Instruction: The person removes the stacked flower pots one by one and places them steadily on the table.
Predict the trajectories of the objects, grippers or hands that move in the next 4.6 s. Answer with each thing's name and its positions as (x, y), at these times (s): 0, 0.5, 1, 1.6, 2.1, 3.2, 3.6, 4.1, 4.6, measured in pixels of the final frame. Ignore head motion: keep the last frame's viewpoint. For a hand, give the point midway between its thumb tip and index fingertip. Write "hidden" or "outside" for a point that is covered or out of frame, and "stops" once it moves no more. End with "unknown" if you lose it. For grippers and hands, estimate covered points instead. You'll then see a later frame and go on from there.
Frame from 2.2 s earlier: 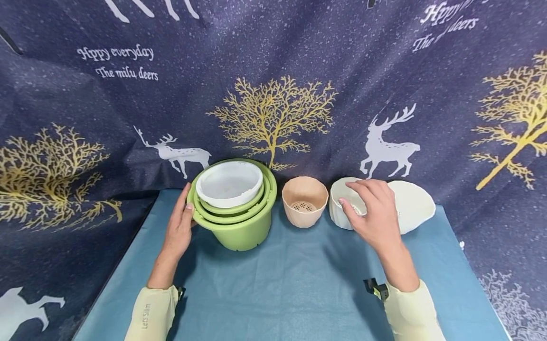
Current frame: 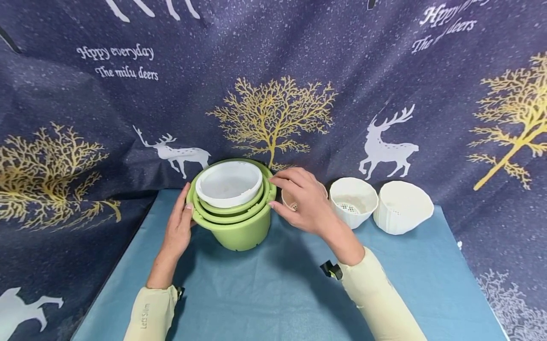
right hand: (268, 193) (253, 194) (242, 197) (235, 202) (231, 204) (235, 205) (235, 205) (235, 202) (234, 199)

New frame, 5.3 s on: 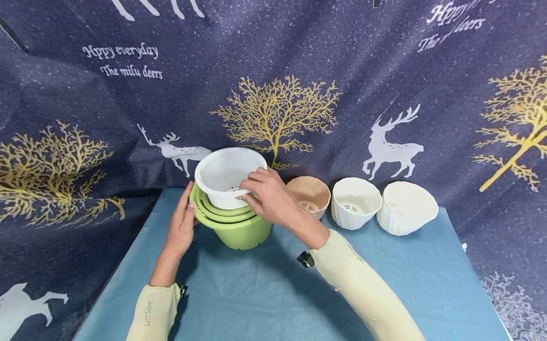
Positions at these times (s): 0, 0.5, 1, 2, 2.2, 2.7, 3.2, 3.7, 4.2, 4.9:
white round plastic flower pot: (231, 180) (232, 176) (232, 171) (238, 162) (239, 162) (251, 164) (265, 168) (275, 175) (286, 184) (301, 199)
right hand: (238, 196) (239, 194) (239, 189) (246, 181) (248, 181) (261, 187) (278, 194) (289, 206) (299, 217) (315, 238)

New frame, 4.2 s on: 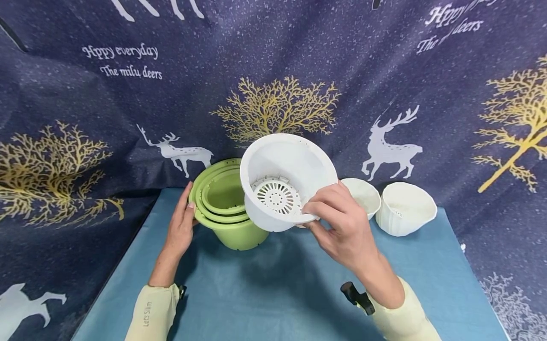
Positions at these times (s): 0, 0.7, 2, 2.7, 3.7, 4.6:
white round plastic flower pot: (285, 184) (300, 200) (301, 235) (297, 246) (297, 251) (296, 251)
right hand: (299, 217) (314, 239) (316, 269) (311, 274) stops

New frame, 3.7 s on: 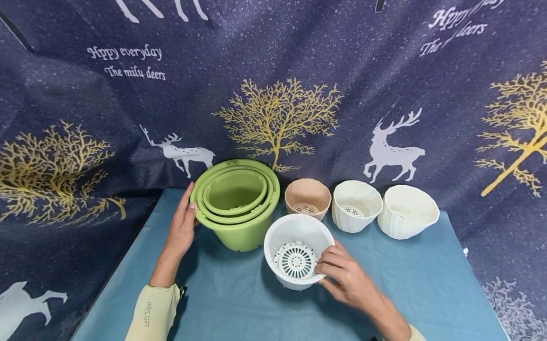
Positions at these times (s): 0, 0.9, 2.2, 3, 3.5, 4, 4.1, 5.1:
right hand: (312, 278) (309, 279) (305, 259) (300, 245) (295, 228) (285, 215) (283, 213) (259, 208)

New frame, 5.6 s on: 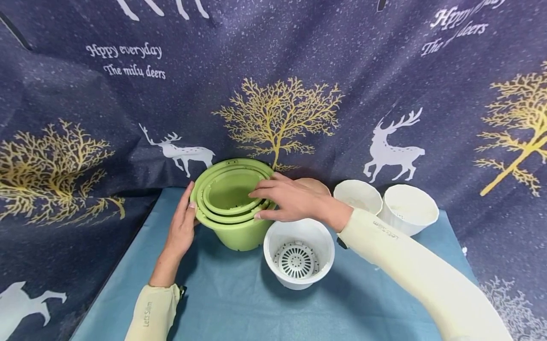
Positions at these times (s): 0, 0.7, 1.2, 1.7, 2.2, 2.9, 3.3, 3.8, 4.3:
small green plastic flower pot: (235, 191) (235, 191) (235, 190) (235, 190) (235, 191) (234, 188) (234, 186) (234, 182) (235, 178)
right hand: (250, 208) (246, 210) (246, 211) (247, 212) (251, 216) (249, 211) (250, 206) (252, 198) (254, 193)

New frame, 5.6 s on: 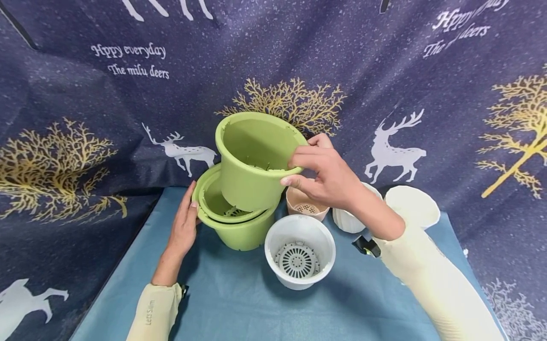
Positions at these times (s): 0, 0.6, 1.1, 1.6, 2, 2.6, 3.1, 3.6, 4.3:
small green plastic flower pot: (258, 162) (277, 160) (293, 163) (306, 166) (317, 171) (333, 177) (346, 185) (362, 194) (382, 205)
right hand: (287, 181) (307, 187) (321, 189) (334, 196) (345, 204) (360, 213) (373, 226) (387, 234) (403, 247)

